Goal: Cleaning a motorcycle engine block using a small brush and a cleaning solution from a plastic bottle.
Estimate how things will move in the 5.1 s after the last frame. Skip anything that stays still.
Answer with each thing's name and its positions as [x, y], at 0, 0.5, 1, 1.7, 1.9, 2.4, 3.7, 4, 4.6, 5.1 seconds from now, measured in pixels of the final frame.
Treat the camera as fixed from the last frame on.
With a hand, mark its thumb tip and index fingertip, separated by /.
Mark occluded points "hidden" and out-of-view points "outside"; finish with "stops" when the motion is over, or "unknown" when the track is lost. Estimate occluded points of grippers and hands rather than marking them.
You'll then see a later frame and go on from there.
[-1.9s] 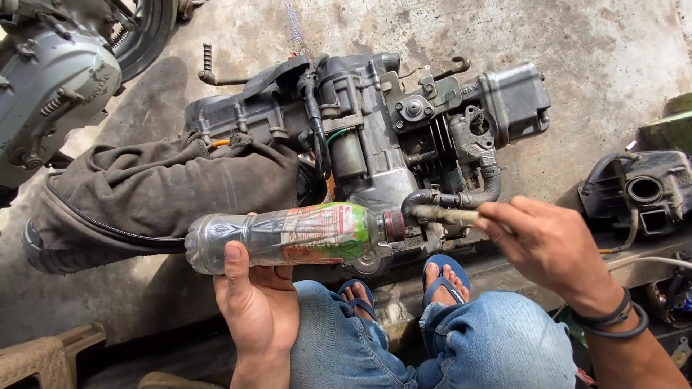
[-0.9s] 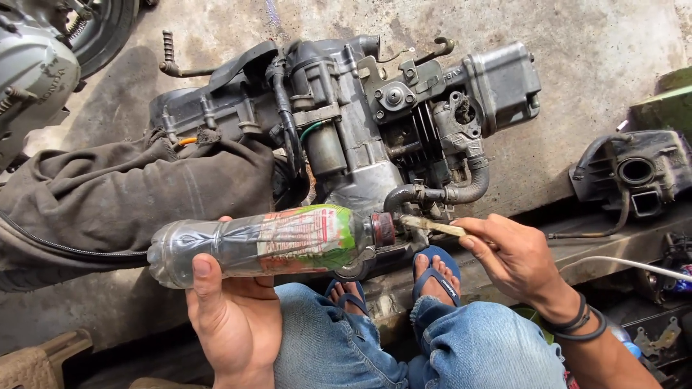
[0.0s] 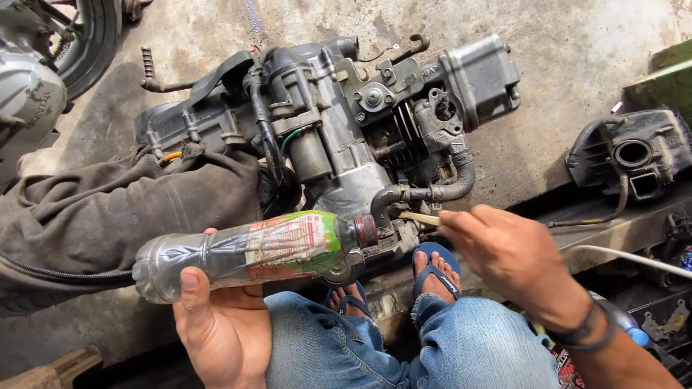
clear plastic bottle with green label and red cap: [251, 253] [254, 245] [248, 250] [242, 243] [242, 246] [234, 241] [251, 243] [249, 244] [249, 249] [245, 253]
left hand: [189, 275]/[211, 233] [193, 272]/[207, 229] [184, 274]/[208, 228] [182, 271]/[202, 229] [180, 273]/[201, 228] [173, 269]/[195, 226] [194, 269]/[195, 225] [191, 271]/[199, 227] [167, 272]/[212, 228] [163, 279]/[203, 234]
right hand: [448, 230]/[447, 217] [447, 224]/[449, 214] [447, 226]/[455, 219] [453, 225]/[473, 230] [442, 224]/[465, 229] [444, 224]/[456, 221] [447, 221]/[468, 226] [438, 223]/[461, 234] [436, 224]/[456, 232] [436, 221]/[457, 229]

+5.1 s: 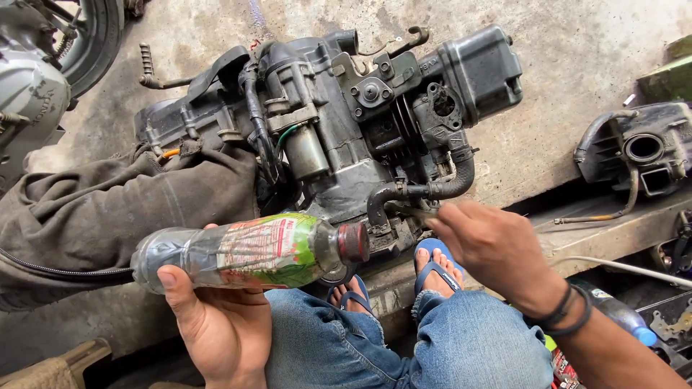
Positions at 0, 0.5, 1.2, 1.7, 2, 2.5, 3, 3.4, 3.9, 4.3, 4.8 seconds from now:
small dirty toothbrush: [430, 216] [434, 219] [427, 222] [428, 217] [425, 217] [433, 218] [435, 221] [444, 223] [437, 223] [433, 219] [442, 217]
right hand: [438, 222]/[460, 230] [446, 228]/[467, 234] [435, 227]/[454, 236] [433, 223]/[452, 233] [429, 224]/[445, 229] [434, 226]/[449, 233] [439, 229]/[456, 239] [456, 229]/[465, 228] [441, 230]/[452, 238] [440, 226]/[446, 225] [432, 215]/[455, 198]

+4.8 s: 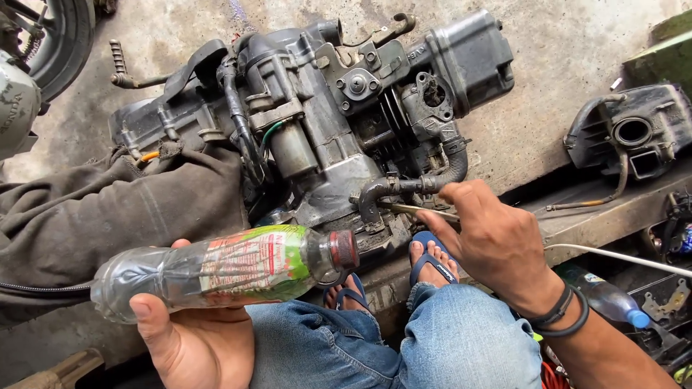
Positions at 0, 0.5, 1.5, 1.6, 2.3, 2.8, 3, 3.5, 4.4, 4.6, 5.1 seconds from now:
clear plastic bottle with green label and red cap: [222, 270] [221, 280] [223, 283] [224, 283] [226, 272] [228, 274] [232, 274] [228, 268] [248, 242] [231, 246] [233, 251]
small dirty toothbrush: [435, 212] [412, 218] [397, 201] [397, 201] [425, 213] [423, 225] [409, 216] [422, 224] [429, 219] [421, 222] [412, 213]
left hand: [137, 305]/[178, 248] [129, 316]/[171, 255] [136, 321]/[176, 259] [136, 320]/[177, 257] [143, 305]/[181, 249] [141, 305]/[166, 251] [142, 305]/[170, 251] [148, 301]/[190, 245] [212, 278]/[155, 238] [179, 284]/[172, 237] [162, 289]/[183, 236]
right hand: [425, 210]/[447, 192] [418, 207]/[418, 164] [412, 195]/[413, 165] [409, 198]/[412, 167] [445, 217]/[442, 205] [450, 242]/[433, 223] [436, 240]/[420, 214] [449, 249]/[430, 224] [463, 240]/[436, 215] [452, 245]/[429, 218] [439, 239]/[422, 210]

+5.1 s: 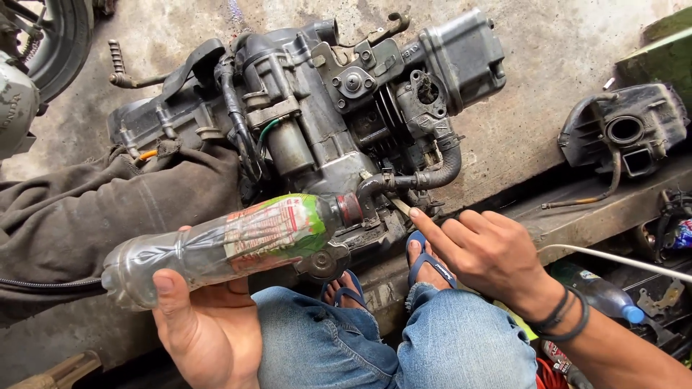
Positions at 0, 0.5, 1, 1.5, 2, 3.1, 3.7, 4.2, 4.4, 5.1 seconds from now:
clear plastic bottle with green label and red cap: [229, 246] [227, 242] [221, 255] [224, 251] [219, 247] [210, 249] [212, 248] [213, 252] stops
small dirty toothbrush: [407, 210] [411, 212] [418, 220] [405, 213] [414, 214] [420, 215] [422, 203] [433, 207] [424, 210] [426, 203]
left hand: [158, 283]/[180, 233] [149, 279]/[184, 231] [143, 290]/[184, 234] [149, 288]/[188, 236] [142, 283]/[182, 232] [134, 289]/[171, 232] [139, 285]/[173, 233] [137, 291]/[170, 237] stops
right hand: [433, 234]/[416, 206] [439, 237]/[420, 209] [448, 238]/[424, 211] [430, 237]/[415, 209] [443, 236]/[421, 210] [438, 243]/[429, 212] [447, 232]/[432, 202] [466, 228]/[455, 206] [456, 224]/[445, 208] [437, 205]/[452, 206]

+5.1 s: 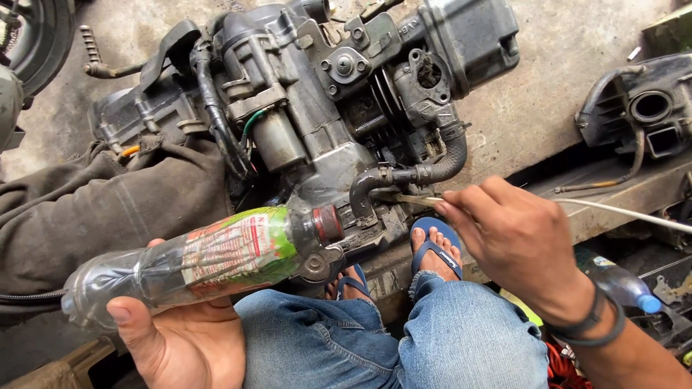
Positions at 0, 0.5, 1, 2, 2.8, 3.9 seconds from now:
clear plastic bottle with green label and red cap: [200, 263] [207, 263] [208, 262] [220, 270] [222, 262] [220, 259]
small dirty toothbrush: [428, 201] [423, 197] [430, 190] [399, 190] [403, 193] [387, 198]
left hand: [116, 311]/[156, 245] [125, 308]/[160, 247] [127, 308]/[160, 245] [143, 303]/[153, 249] [134, 292]/[169, 237] [134, 296]/[168, 242]
right hand: [440, 203]/[456, 204] [431, 202]/[456, 194] [435, 192]/[460, 188] [415, 180]/[438, 178] [424, 191]/[444, 187] [397, 194]/[427, 188]

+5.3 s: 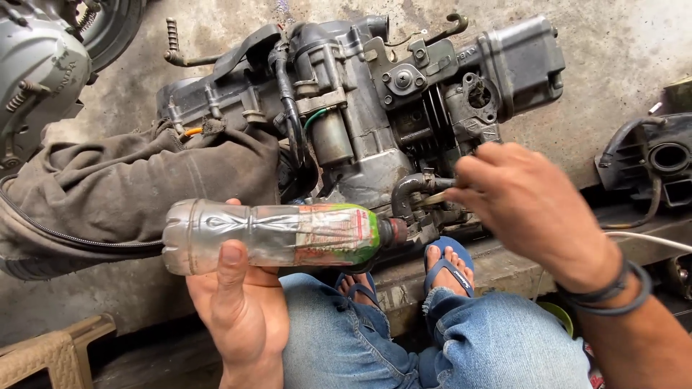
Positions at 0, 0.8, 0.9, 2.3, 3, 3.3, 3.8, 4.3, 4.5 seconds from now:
clear plastic bottle with green label and red cap: [285, 236] [255, 238] [249, 239] [244, 241] [260, 222] [258, 222] [254, 225] [263, 224] [275, 225]
small dirty toothbrush: [441, 198] [424, 201] [432, 200] [466, 203] [464, 201] [467, 205] [465, 204] [457, 201] [454, 200]
left hand: [231, 252]/[217, 206] [174, 261]/[212, 216] [168, 265]/[209, 218] [159, 269]/[206, 219] [181, 245]/[228, 198] [184, 243]/[227, 197] [175, 251]/[220, 199] [195, 247]/[223, 203] [227, 249]/[215, 201]
right hand: [455, 196]/[481, 189] [429, 200]/[460, 200] [439, 201]/[469, 198] [473, 206]/[501, 215] [473, 205]/[486, 206] [474, 209]/[487, 211] [467, 208]/[494, 217] [461, 205]/[487, 213] [463, 206]/[488, 213]

